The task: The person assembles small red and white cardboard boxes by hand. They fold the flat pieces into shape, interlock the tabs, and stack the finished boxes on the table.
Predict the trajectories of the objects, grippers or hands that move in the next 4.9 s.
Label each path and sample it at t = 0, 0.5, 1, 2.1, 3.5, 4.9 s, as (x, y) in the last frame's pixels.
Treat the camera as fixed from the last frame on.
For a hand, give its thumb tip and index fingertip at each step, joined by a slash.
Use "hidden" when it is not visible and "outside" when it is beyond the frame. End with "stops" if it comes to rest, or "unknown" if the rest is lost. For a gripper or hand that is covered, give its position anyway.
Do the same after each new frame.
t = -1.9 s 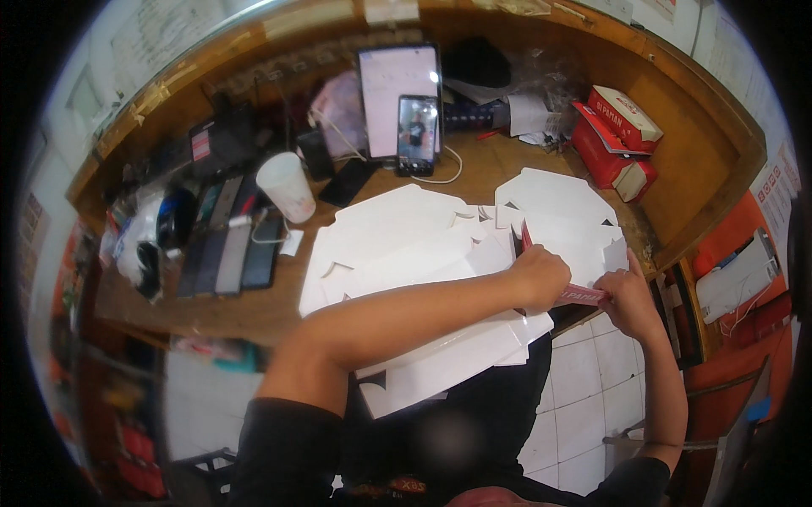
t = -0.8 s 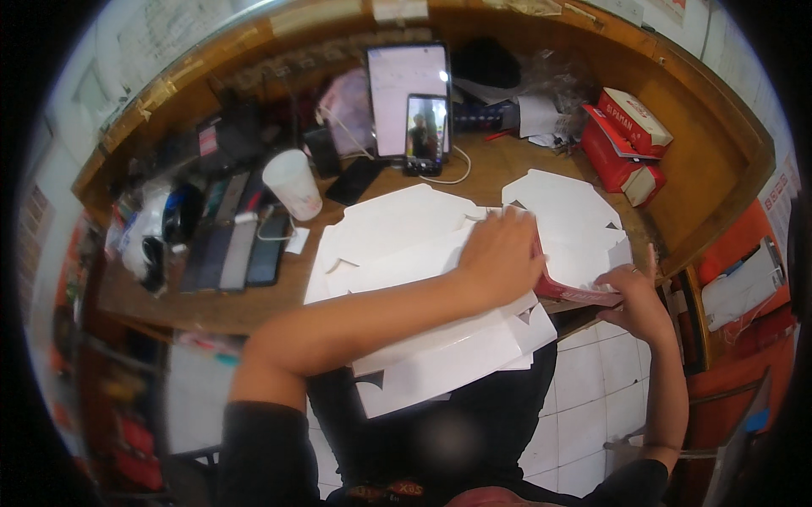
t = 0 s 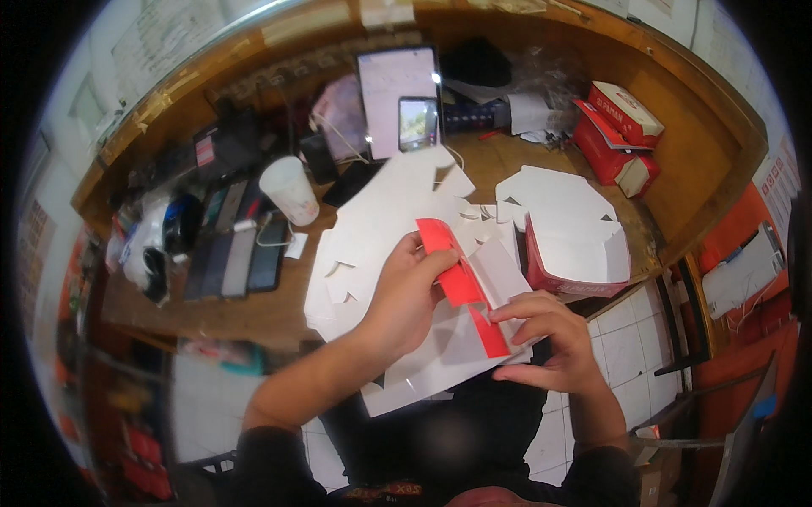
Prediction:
red and white cardboard box: (425, 273) (280, 273) (340, 233) (421, 292) (590, 186) (570, 231)
left hand: (452, 251)/(447, 233) (344, 325)/(355, 288) (432, 414)/(441, 325) (417, 344)/(424, 343) (557, 249)/(555, 246) (545, 268)/(529, 225)
right hand: (496, 377)/(516, 344) (435, 389)/(439, 376) (455, 314)/(475, 283) (463, 354)/(470, 336) (654, 236)/(646, 223) (602, 290)/(597, 262)

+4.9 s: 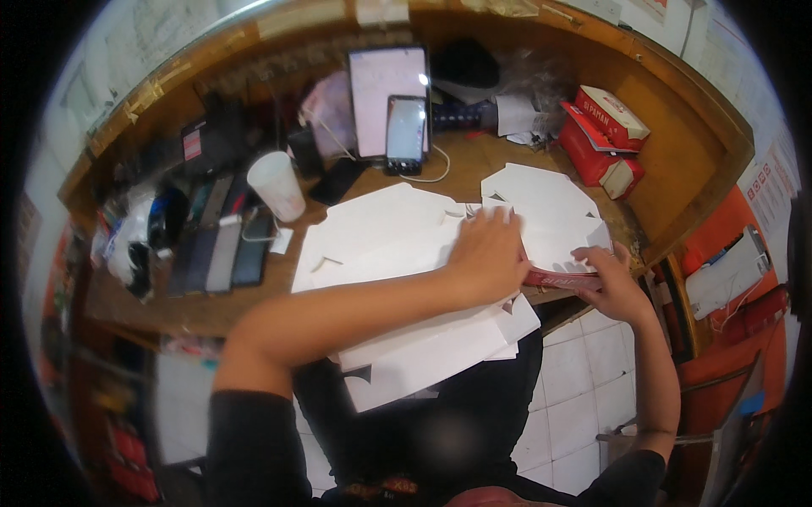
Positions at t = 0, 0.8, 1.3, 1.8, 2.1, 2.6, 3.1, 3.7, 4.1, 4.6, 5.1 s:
red and white cardboard box: (406, 269) (394, 258) (310, 277) (294, 289) (302, 273) (397, 294) (397, 291) (393, 295) (406, 299) (532, 179) (561, 197)
left hand: (527, 266)/(512, 223) (415, 248)/(420, 234) (322, 311)/(315, 265) (338, 318)/(340, 276) (359, 334)/(375, 279) (393, 389)/(413, 373) (384, 349)/(395, 350) (396, 362)/(399, 356) (407, 393)/(416, 381) (481, 267)/(508, 244) (537, 262)/(533, 254)
right hand: (585, 288)/(580, 260) (456, 364)/(476, 340) (430, 403)/(448, 377) (417, 386)/(425, 371) (395, 347)/(416, 316) (479, 257)/(475, 239) (443, 353)/(466, 337) (431, 349)/(434, 348) (506, 273)/(513, 210) (633, 247)/(618, 232) (632, 236)/(630, 234)

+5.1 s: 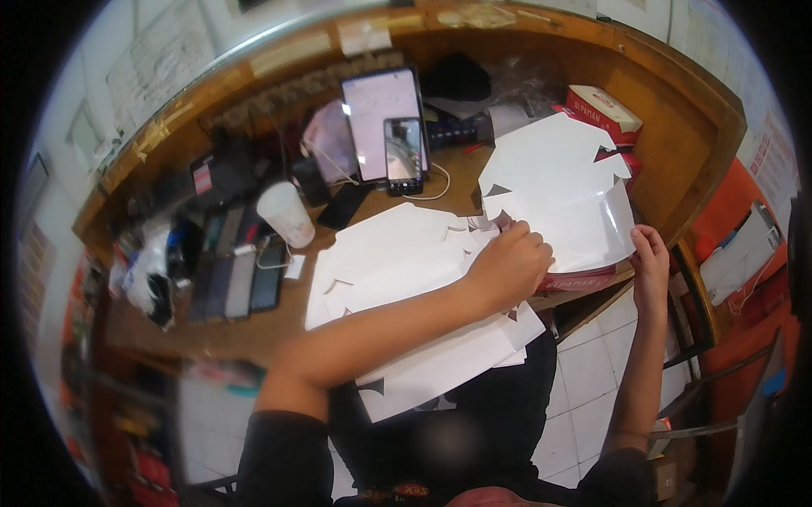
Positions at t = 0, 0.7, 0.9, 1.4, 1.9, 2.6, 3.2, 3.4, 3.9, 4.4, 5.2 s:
red and white cardboard box: (561, 200) (555, 200) (553, 194) (557, 209) (559, 211) (550, 229) (553, 240) stops
red and white cardboard box: (412, 285) (412, 285) (412, 285) (412, 285) (412, 285) (412, 285) (412, 285) (412, 285) (412, 285) (416, 309) (346, 292)
left hand: (541, 267)/(537, 260) (524, 269)/(528, 263) (530, 264)/(534, 253) (533, 262)/(541, 255) (538, 254)/(543, 249) (537, 284)/(532, 281) (540, 300)/(539, 289) (536, 299)/(535, 294) (536, 296)/(536, 286) (498, 287)/(468, 267) (379, 328)/(371, 293)
right hand: (635, 231)/(633, 229) (628, 235)/(628, 220) (630, 237)/(630, 216) (626, 263)/(603, 245) (603, 265)/(597, 261) (603, 284)/(593, 276) (599, 299)/(598, 295) (597, 295)/(597, 294) (599, 296)/(597, 296) (571, 297)/(571, 273) (441, 368)/(453, 344)

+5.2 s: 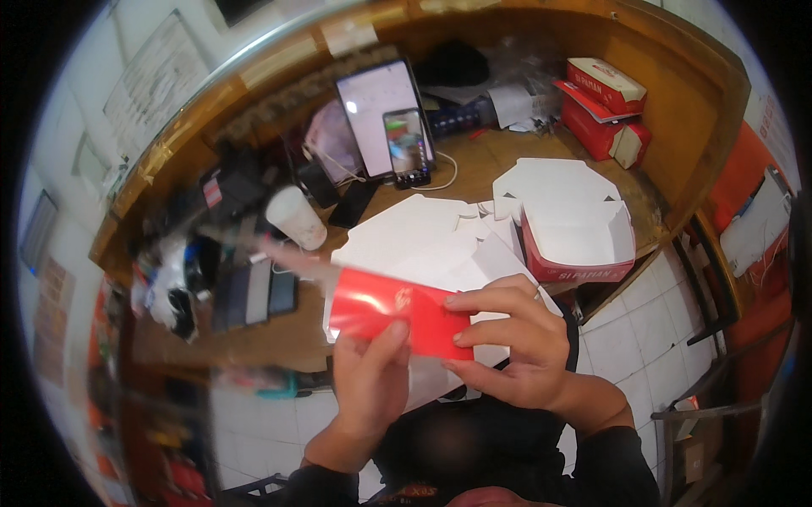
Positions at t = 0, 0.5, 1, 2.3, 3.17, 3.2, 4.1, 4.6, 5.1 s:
red and white cardboard box: (349, 292) (291, 320) (293, 320) (371, 333) (363, 320) (363, 320) (550, 173) (578, 155) (573, 220)
left hand: (389, 324)/(380, 289) (308, 360)/(321, 328) (315, 368)/(335, 327) (338, 392)/(348, 384) (340, 389)/(347, 382) (340, 389)/(347, 383) (509, 291)/(538, 252) (548, 246)/(543, 248) (554, 263)/(539, 259)
right hand: (452, 361)/(461, 337) (396, 406)/(400, 400) (392, 387)/(393, 384) (411, 404)/(420, 398) (366, 375)/(367, 371) (366, 375)/(367, 372) (654, 229)/(635, 208) (650, 223)/(650, 202) (627, 249)/(610, 233)

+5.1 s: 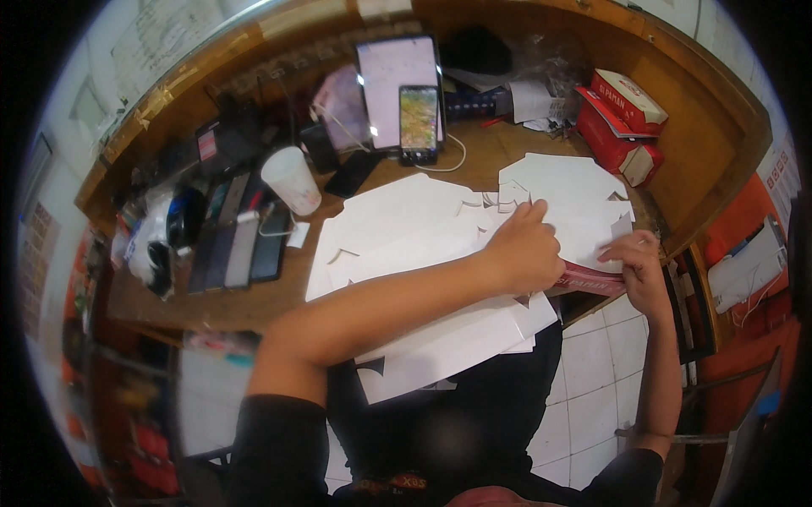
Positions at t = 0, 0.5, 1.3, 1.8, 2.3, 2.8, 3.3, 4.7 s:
red and white cardboard box: (574, 226) (570, 223) (580, 210) stops
red and white cardboard box: (422, 264) (422, 264) (413, 291) (408, 285) (418, 283) (422, 285) stops
left hand: (552, 266)/(536, 259) (553, 285)/(560, 264) (471, 265)/(494, 233) (460, 278)/(479, 247) (448, 278)/(477, 249) (447, 273)/(474, 248) stops
right hand: (624, 263)/(610, 245) (600, 295)/(607, 284) (475, 189)/(466, 167) (443, 170)/(434, 161) (434, 183)/(431, 173) (440, 178)/(438, 167) (441, 178)/(437, 165) (444, 178)/(443, 153)

